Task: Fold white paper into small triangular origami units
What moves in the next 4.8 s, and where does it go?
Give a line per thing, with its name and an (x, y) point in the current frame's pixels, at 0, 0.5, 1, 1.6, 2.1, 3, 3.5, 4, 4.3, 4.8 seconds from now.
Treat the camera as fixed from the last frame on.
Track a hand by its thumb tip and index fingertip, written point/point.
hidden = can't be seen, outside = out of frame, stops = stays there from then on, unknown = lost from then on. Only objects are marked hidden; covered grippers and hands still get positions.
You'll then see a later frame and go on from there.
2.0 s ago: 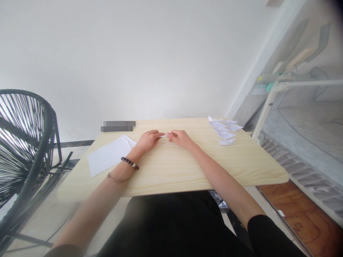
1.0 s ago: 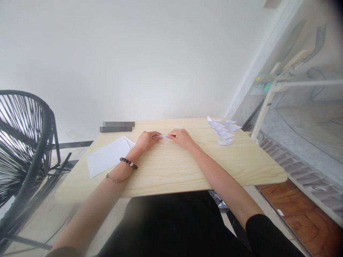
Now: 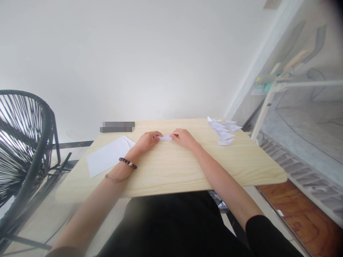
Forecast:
left hand: (159, 139)/(163, 138) (160, 139)/(163, 140) (162, 139)/(163, 140) (163, 143)/(164, 141) (166, 143)/(165, 141) (163, 141)/(164, 140) (157, 137)/(159, 136) stops
right hand: (172, 136)/(172, 139) (172, 137)/(168, 138) (172, 138)/(169, 138) (169, 143)/(168, 142) (167, 142)/(168, 141) (171, 141)/(169, 139) (173, 136)/(170, 135) (172, 137)/(169, 137) (170, 138)/(170, 138) (171, 140)/(170, 136)

